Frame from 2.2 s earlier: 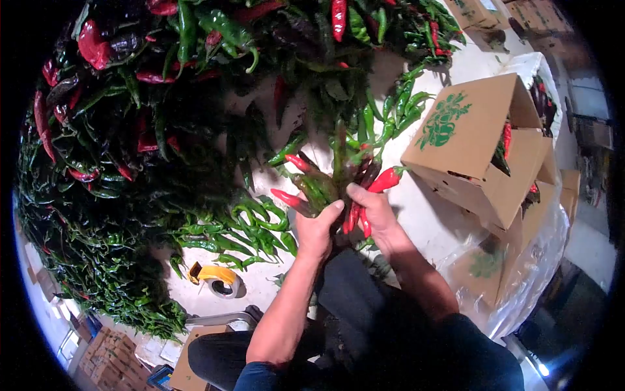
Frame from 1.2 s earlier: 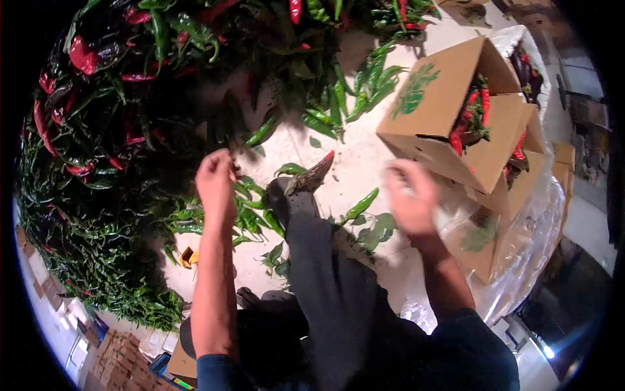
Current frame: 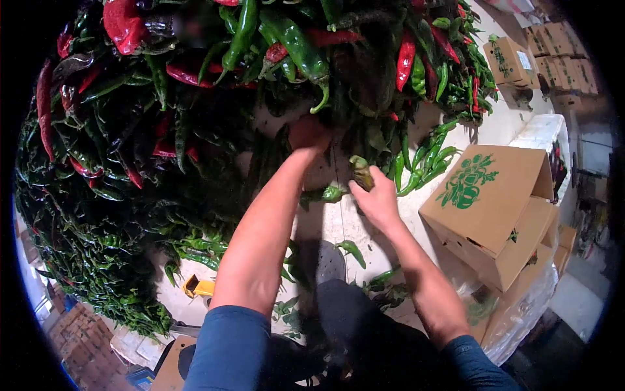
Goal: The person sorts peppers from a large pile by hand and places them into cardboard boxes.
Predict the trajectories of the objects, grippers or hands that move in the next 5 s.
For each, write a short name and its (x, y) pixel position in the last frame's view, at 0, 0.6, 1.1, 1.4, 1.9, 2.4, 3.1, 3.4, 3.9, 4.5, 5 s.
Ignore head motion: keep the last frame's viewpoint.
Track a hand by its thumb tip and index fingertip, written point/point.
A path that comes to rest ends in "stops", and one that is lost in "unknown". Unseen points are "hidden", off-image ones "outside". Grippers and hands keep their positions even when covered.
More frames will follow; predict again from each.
dark green peppers with red tip: (361, 174) (356, 96) (411, 209) (487, 232) (561, 266) hidden hidden hidden hidden hidden hidden
glossy red pepper with green stem: hidden (286, 195) (320, 198) (324, 207) (341, 242) (356, 246) (439, 263) (598, 210) hidden hidden hidden
thick red pepper: hidden hidden hidden hidden hidden hidden (330, 122) (330, 122) (281, 153) (309, 236) (459, 281)
left hand: (329, 122)/(319, 118) (296, 208)/(301, 198) (326, 217)/(327, 199) (325, 226)/(333, 220) (336, 246)/(347, 236) (349, 257)/(361, 239) (372, 279)/(377, 255) (321, 255)/(326, 238) (280, 221)/(278, 214) (275, 223)/(276, 217) (300, 212)/(295, 206)
right hand: (353, 179)/(360, 169) (360, 105)/(372, 69) (427, 213)/(408, 175) (484, 244)/(466, 204) (538, 264)/(546, 235) (387, 261)/(389, 242) (445, 270)/(436, 267) (595, 229)/(587, 218) (282, 160)/(299, 142) (320, 222)/(317, 221) (452, 262)/(455, 247)

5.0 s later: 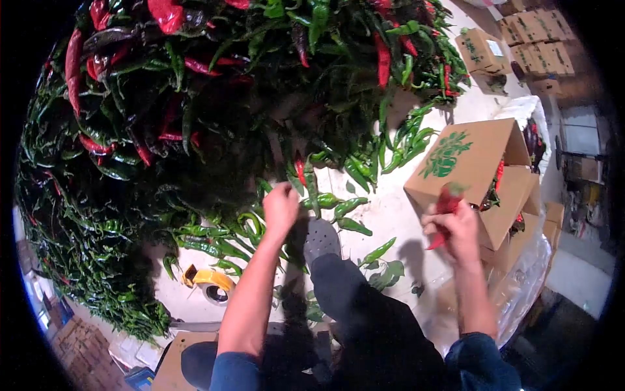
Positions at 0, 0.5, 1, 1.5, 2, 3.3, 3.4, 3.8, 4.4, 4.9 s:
thick red pepper: (444, 213) (404, 216) (409, 220) (395, 224) (472, 248) hidden hidden hidden hidden hidden
thin red pepper: (300, 171) (318, 182) (337, 194) (338, 214) (339, 227) hidden hidden hidden hidden hidden
short green pepper: hidden (321, 154) (319, 169) (307, 165) hidden hidden hidden hidden hidden hidden
long red pepper: (383, 61) (383, 61) (383, 61) (383, 61) (383, 61) (383, 61) (387, 52) (374, 71) (354, 156) (384, 214)
handful of green peppers: hidden hidden hidden hidden hidden hidden hidden hidden (334, 117) (288, 192)
left hand: (295, 189)/(289, 185) (330, 165)/(308, 166) (331, 189)/(330, 182) (338, 210)/(320, 177) (330, 203)/(337, 206) (335, 229)/(336, 227) (330, 224)/(331, 221) (327, 189)/(322, 179) (329, 143)/(320, 128) (283, 228)/(285, 220)
right hand: (437, 209)/(438, 198) (392, 225)/(386, 226) (398, 228)/(391, 226) (385, 223)/(377, 224) (453, 235)/(440, 243) (376, 63)/(392, 67) (375, 57)/(394, 60) (362, 57)/(369, 61) (352, 170)/(352, 157) (371, 202)/(366, 207)

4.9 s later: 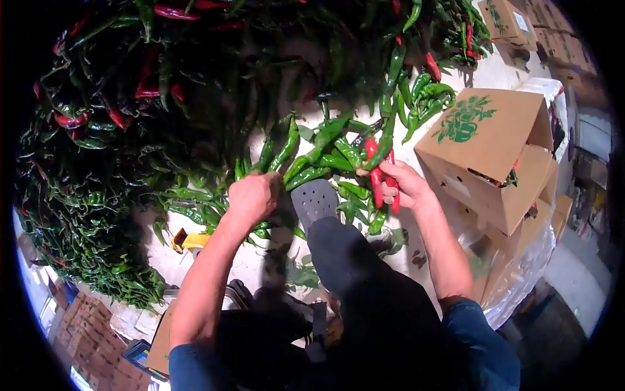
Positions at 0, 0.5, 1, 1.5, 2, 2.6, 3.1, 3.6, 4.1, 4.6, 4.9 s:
long red pepper: (392, 178) (387, 144) (391, 84) (338, 87) (390, 129) (344, 124) (399, 221) (379, 139) (432, 144) (398, 131) (382, 134)
tapered red pepper: (375, 171) (344, 138) (297, 149) (304, 81) (294, 93) (257, 179) (231, 180) (272, 186) (279, 184) (302, 170) (319, 172)
curved dark pepper with red tip: hidden hidden hidden hidden hidden (263, 160) (236, 161) (280, 163) (288, 163) (313, 142) (325, 145)
olive green pepper with orange tip: hidden hidden hidden hidden hidden hidden hidden hidden (394, 154) (371, 141) (354, 143)
left hand: (275, 188)/(277, 178) (340, 161)/(342, 144) (309, 161)/(305, 152) (306, 92)/(303, 89) (293, 102)/(287, 81) (265, 160)/(261, 157) (241, 161)/(239, 158) (286, 166)/(283, 162) (297, 166)/(297, 159) (318, 160)/(321, 134) (307, 142)/(331, 127)
right hand: (378, 163)/(371, 167) (374, 141)/(374, 142) (369, 87)/(374, 93) (343, 102)/(342, 87) (396, 141)/(390, 132) (359, 131)/(360, 130) (397, 235)/(393, 225) (378, 150)/(389, 152) (411, 147)/(420, 152) (382, 138)/(373, 137) (360, 139)/(355, 134)

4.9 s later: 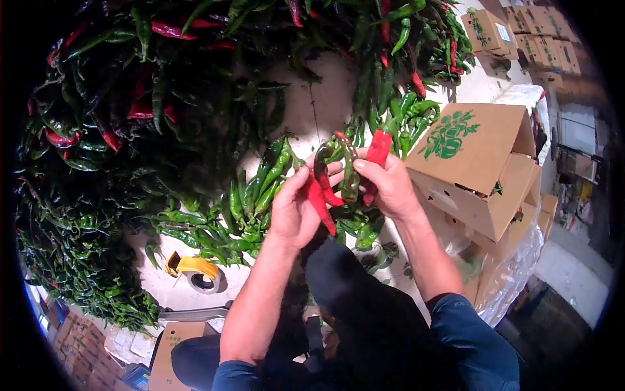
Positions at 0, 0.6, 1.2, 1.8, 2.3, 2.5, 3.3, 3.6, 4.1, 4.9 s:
long red pepper: (376, 158) (506, 221) (514, 234) hidden hidden hidden hidden hidden hidden hidden
tapered red pepper: (316, 197) (482, 211) (495, 224) hidden hidden hidden hidden hidden hidden hidden
curved dark pepper with red tip: (322, 171) (484, 175) (501, 186) hidden hidden hidden hidden hidden hidden hidden
olive green pepper with orange tip: (350, 168) (505, 190) (518, 201) hidden hidden hidden hidden hidden hidden hidden
bunch of dark and red peppers: hidden hidden hidden hidden hidden hidden (269, 207) (271, 162) (295, 189) (283, 158)
left hand: (306, 169)/(327, 152) (461, 259)/(467, 198) (436, 258)/(440, 228) (375, 215)/(377, 205) (315, 205)/(318, 199) (322, 199)/(325, 193) (267, 185)/(278, 168) (297, 175)/(285, 152) (302, 181)/(300, 169) (313, 162)/(287, 146)
right hand: (355, 164)/(349, 159) (464, 219)/(491, 186) (491, 226)/(511, 195) (458, 122)/(475, 99) (406, 59)/(416, 67) (396, 90)/(402, 100) (314, 198)/(312, 175) (288, 149)/(289, 131) (377, 54)/(381, 60) (321, 203)/(316, 183)

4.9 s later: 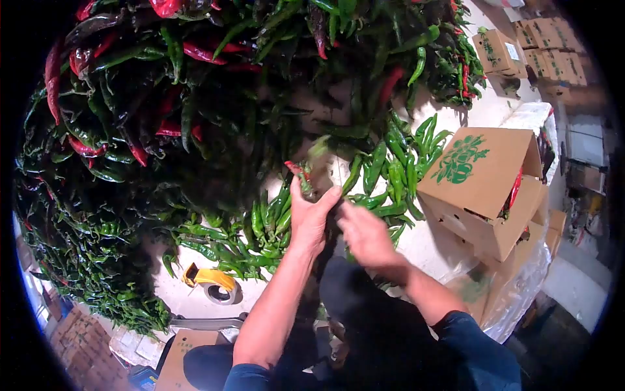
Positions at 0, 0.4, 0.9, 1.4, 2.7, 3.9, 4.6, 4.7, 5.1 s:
bunch of dark and red peppers: (307, 184) (286, 213) (292, 220) (275, 223) (267, 215) (564, 215) hidden hidden hidden
left hand: (336, 189)/(310, 171) (294, 217)/(295, 184) (305, 229)/(303, 196) (289, 237)/(285, 196) (265, 222)/(269, 186) (562, 251)/(557, 205) (369, 245)/(364, 233) (330, 265)/(324, 253) (258, 292)/(253, 276)
right hand: (341, 226)/(337, 208) (391, 90)/(395, 93) (348, 176)/(347, 164) (302, 227)/(291, 201) (376, 182)/(376, 169) (555, 228)/(556, 211) (422, 140)/(424, 129) (400, 125)/(400, 116) (426, 162)/(429, 155)

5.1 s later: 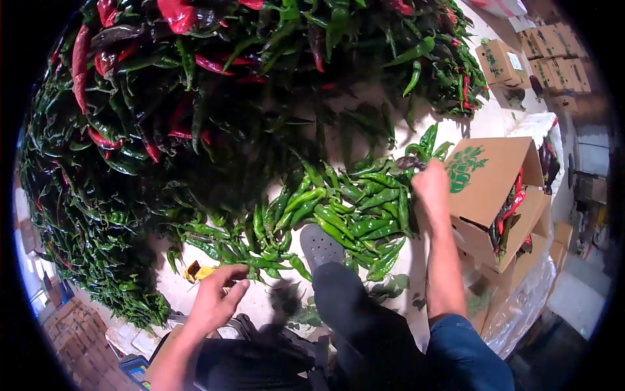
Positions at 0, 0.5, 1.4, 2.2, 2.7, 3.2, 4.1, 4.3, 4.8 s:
bunch of purple-brown peppers: (410, 163) (384, 131) (306, 54) (316, 174) (400, 204) (359, 221) (354, 215) (346, 193) (280, 136)
wrinkled red peppers: (186, 132) (186, 132) (186, 132) (186, 132) (180, 131) (189, 123) (198, 139) (209, 139) (234, 118)
left hand: (250, 285)/(248, 271) (250, 278)/(249, 265) (256, 276)/(257, 263) (283, 242)/(282, 233) (189, 132)/(193, 122) (192, 117)/(200, 106) (215, 132)/(212, 124) (229, 140)/(228, 135) (253, 127)/(238, 120)
right hand: (423, 171)/(427, 164) (359, 82)/(349, 63) (309, 52)/(324, 38) (341, 167)/(330, 153) (384, 212)/(392, 199) (351, 237)/(358, 220) (344, 229)/(351, 213) (340, 205)/(338, 174) (294, 152)/(284, 131)

